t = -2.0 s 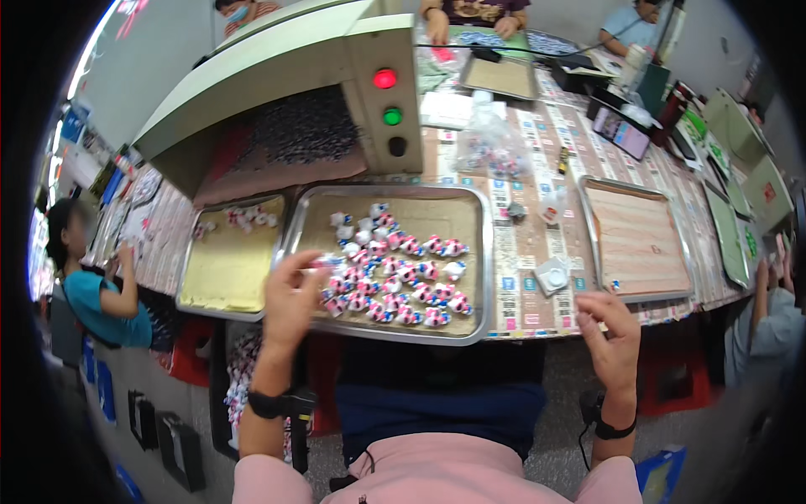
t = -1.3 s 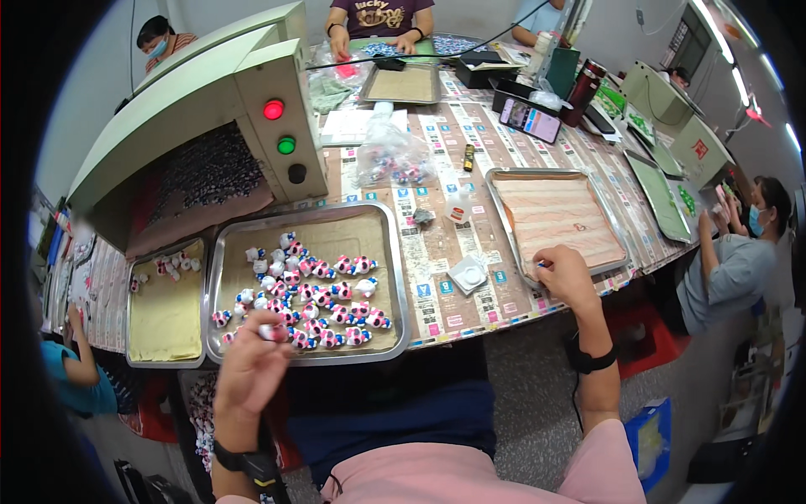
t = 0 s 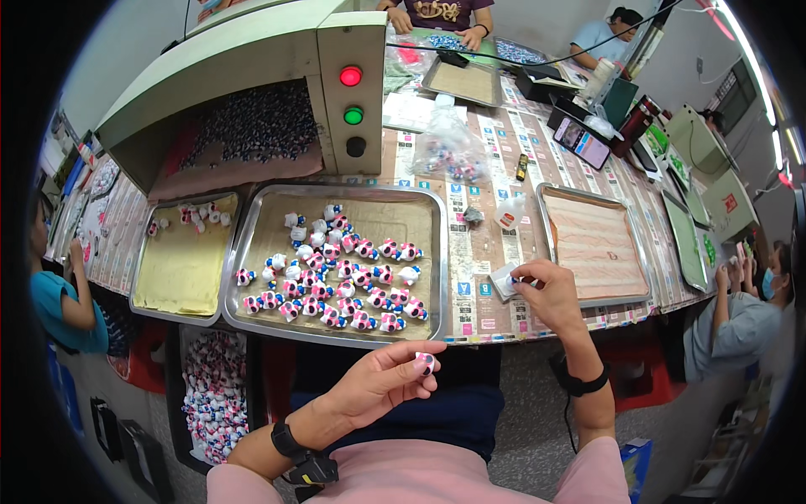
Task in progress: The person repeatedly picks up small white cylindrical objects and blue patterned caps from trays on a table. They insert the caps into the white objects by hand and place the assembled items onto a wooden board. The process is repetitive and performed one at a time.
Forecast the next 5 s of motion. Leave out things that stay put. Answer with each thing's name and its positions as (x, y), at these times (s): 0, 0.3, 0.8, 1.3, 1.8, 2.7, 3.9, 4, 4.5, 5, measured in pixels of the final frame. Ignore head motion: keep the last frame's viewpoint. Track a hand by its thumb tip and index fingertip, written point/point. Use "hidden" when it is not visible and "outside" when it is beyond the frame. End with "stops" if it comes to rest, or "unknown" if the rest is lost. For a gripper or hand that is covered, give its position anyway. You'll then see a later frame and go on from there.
white and pink toy head: (426, 363) (434, 362) (453, 349) (461, 359) (453, 347) hidden hidden hidden hidden hidden
small blue patterned cap: (515, 281) (514, 280) (491, 330) (472, 358) (466, 346) hidden hidden hidden hidden hidden
left hand: (419, 363)/(439, 347) (428, 362)/(448, 348) (445, 352)/(457, 336) (453, 362)/(466, 347) (439, 349)/(450, 332) (176, 226)/(154, 215) (291, 134)/(277, 118) (293, 131)/(278, 116) (274, 136)/(264, 125) (243, 140)/(243, 142)
right hand: (519, 285)/(516, 274) (519, 286)/(517, 274) (498, 340)/(496, 323) (478, 367)/(475, 351) (476, 365)/(475, 339) (465, 372)/(461, 364) (462, 355)/(460, 347) (455, 353)/(453, 344) (452, 370)/(450, 360) (461, 387)/(459, 374)

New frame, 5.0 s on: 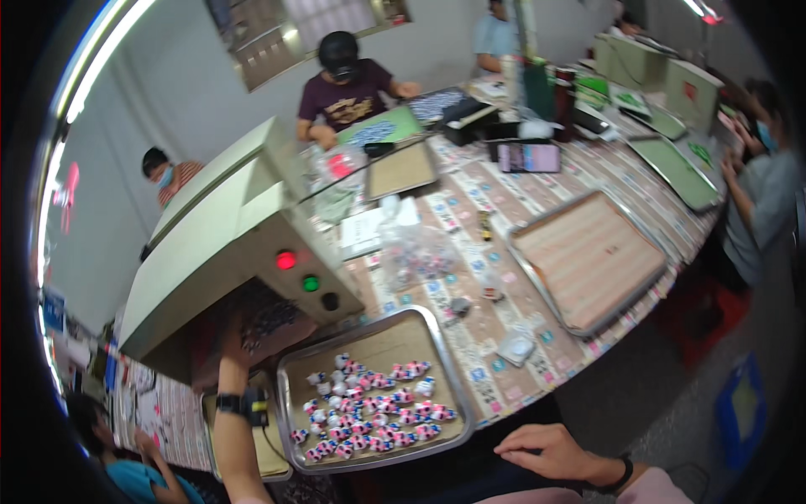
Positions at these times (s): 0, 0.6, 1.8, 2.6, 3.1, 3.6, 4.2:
handful of blue patterned caps: hidden (432, 322) (576, 310) stops
small blue patterned cap: hidden hidden hidden hidden hidden (591, 329) (555, 378)
left hand: (246, 319)/(246, 319) (455, 302)/(451, 291) (582, 266)/(585, 269) (308, 387)/(313, 375) (236, 402)/(229, 387) (253, 419)/(249, 403) (408, 443)/(430, 409)
right hand: (508, 457)/(501, 448) (567, 357)/(570, 340) (600, 336)/(603, 323) (610, 301)/(606, 286) (600, 310)/(593, 294) (595, 337)/(591, 321) (558, 384)/(552, 372)

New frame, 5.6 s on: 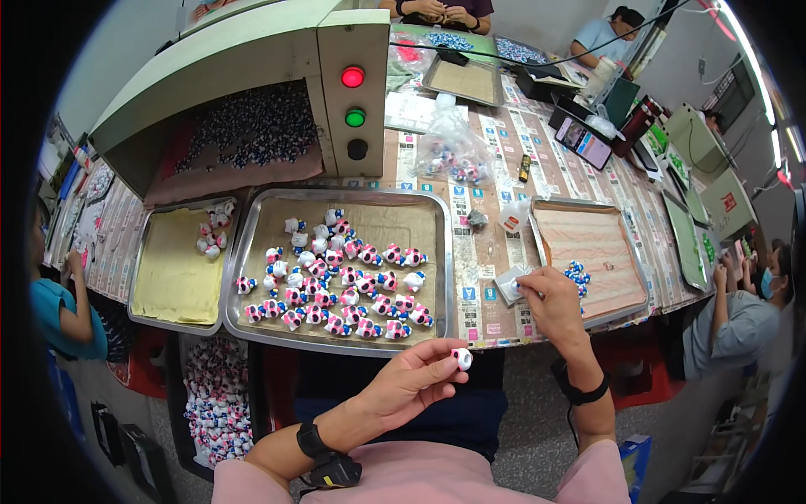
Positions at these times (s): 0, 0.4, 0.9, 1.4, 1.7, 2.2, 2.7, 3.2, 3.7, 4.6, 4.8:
white and pink toy head: (462, 359) (461, 352) (462, 362) (389, 317) hidden hidden hidden hidden hidden hidden hidden
small blue patterned cap: (518, 286) (490, 341) (474, 363) (404, 321) hidden hidden hidden hidden hidden hidden hidden
white and pink toy head: hidden hidden hidden (351, 330) (369, 336) (402, 346) (438, 353) (440, 361) (452, 358) (446, 361) (350, 297)
small blue patterned cap: hidden hidden hidden hidden hidden (557, 304) (528, 296) (521, 288) (477, 354) (459, 363) hidden
left hand: (449, 361)/(462, 345) (452, 361)/(461, 341) (457, 369)/(461, 350) (391, 327)/(389, 307) (321, 296)/(317, 275) (398, 344)/(406, 331) (426, 345)/(445, 336) (432, 361)/(447, 344) (445, 362)/(453, 346) (436, 364)/(442, 346) (360, 310)/(355, 291)
right hand: (524, 288)/(521, 282) (500, 342)/(497, 328) (482, 367)/(478, 352) (530, 322)/(528, 307) (580, 298)/(581, 287) (554, 313)/(558, 299) (532, 303)/(531, 289) (523, 291)/(520, 282) (487, 361)/(485, 344) (468, 378)/(467, 357) (477, 372)/(478, 356)

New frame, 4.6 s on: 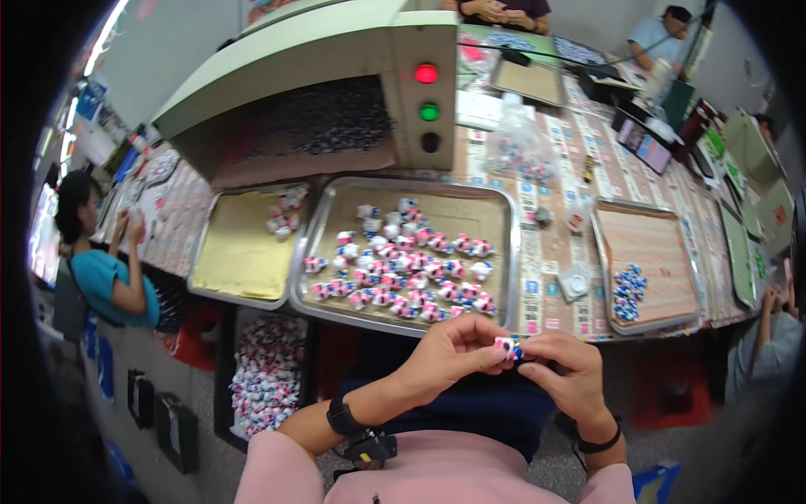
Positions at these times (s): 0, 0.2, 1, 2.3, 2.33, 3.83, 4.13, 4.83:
white and pink toy head: (505, 349) (420, 281) hidden hidden hidden hidden hidden hidden
white and pink toy head: hidden hidden hidden (505, 344) (505, 345) (498, 360) (499, 360) (516, 358)
small blue patterned cap: hidden hidden hidden (597, 325) (597, 325) (589, 292) (582, 283) (535, 358)
left hand: (496, 350)/(503, 334) (428, 294)/(425, 275) (279, 236)/(279, 218) (494, 339)/(513, 330) (495, 339)/(513, 331) (491, 361)/(505, 345) (490, 359)/(506, 347) (507, 365)/(515, 346)
right hand: (524, 368)/(526, 346) (533, 363)/(536, 346) (573, 350)/(576, 337) (603, 330)/(599, 312) (600, 331)/(597, 313) (593, 299)/(592, 287) (584, 288)/(583, 279) (539, 368)/(539, 350)

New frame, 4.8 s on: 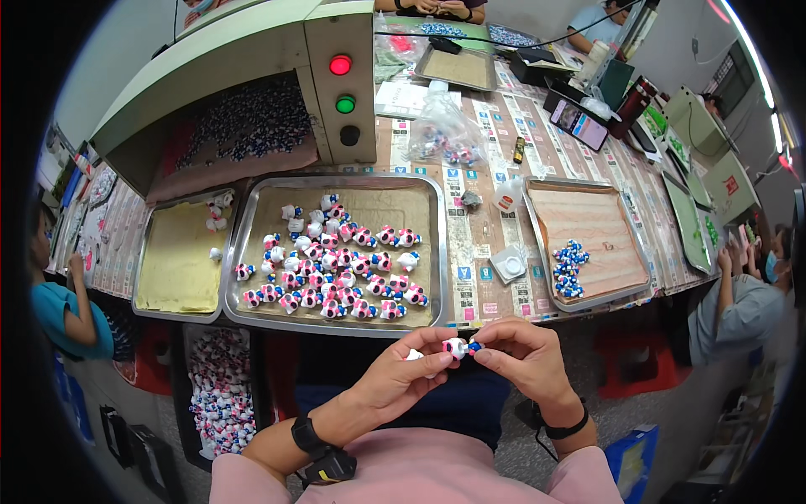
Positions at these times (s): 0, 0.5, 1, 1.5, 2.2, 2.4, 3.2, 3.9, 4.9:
white and pink toy head: (455, 348) (455, 358) (355, 295) hidden hidden hidden hidden hidden hidden
small blue patterned cap: (474, 346) (468, 359) (373, 294) hidden hidden hidden hidden hidden hidden
white and pink toy head: hidden hidden hidden hidden (433, 342) (439, 346) (449, 358) (460, 348) (355, 285)
small blue patterned cap: hidden hidden hidden (570, 278) (534, 317) (530, 322) (516, 262) (478, 346) (372, 286)
white and pink toy head: (414, 357) (416, 361) (320, 305) (360, 328) (421, 360) (427, 366) (425, 361) (424, 357) (322, 304)
left hand: (446, 357)/(452, 336) (452, 367)/(455, 347) (363, 304)/(361, 284) (312, 269)/(323, 273) (424, 327)/(449, 321) (435, 339)/(454, 326) (443, 360)/(457, 344) (451, 357)/(458, 338) (359, 292)/(359, 276)
right hand: (480, 356)/(477, 337) (471, 369)/(472, 353) (559, 297)/(562, 283) (568, 286)/(570, 278) (533, 330)/(528, 311) (526, 333)/(525, 317) (522, 267)/(521, 259) (485, 351)/(482, 336) (579, 287)/(581, 276)

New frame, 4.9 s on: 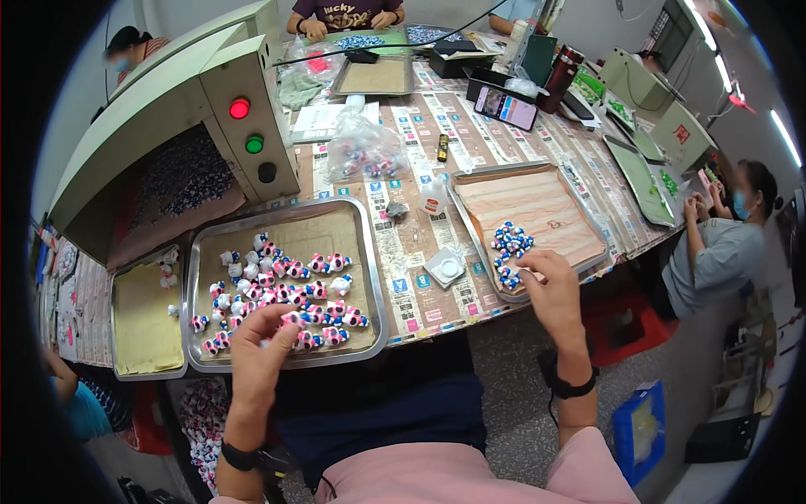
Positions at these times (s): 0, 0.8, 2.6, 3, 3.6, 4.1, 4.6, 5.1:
white and pink toy head: (266, 344) (359, 351) (401, 362) (401, 367) (275, 312) hidden hidden hidden
small blue patterned cap: hidden (498, 291) (416, 357) (414, 366) hidden hidden hidden hidden
handful of white and pink toy heads: hidden hidden (165, 278) (165, 278) (165, 278) (164, 277) (161, 282) (142, 294)
left hand: (296, 326)/(295, 311) (358, 353)/(370, 339) (393, 368)/(404, 349) (398, 374)/(408, 354) (279, 318)/(268, 299) (173, 285)/(154, 262) (165, 289)/(164, 271) (138, 282)/(145, 277)
right hand: (525, 273)/(524, 262) (500, 300)/(497, 285) (425, 363)/(416, 346) (420, 372)/(414, 356) (427, 353)/(420, 338) (428, 355)/(419, 344) (456, 336)/(451, 324) (529, 257)/(526, 250)

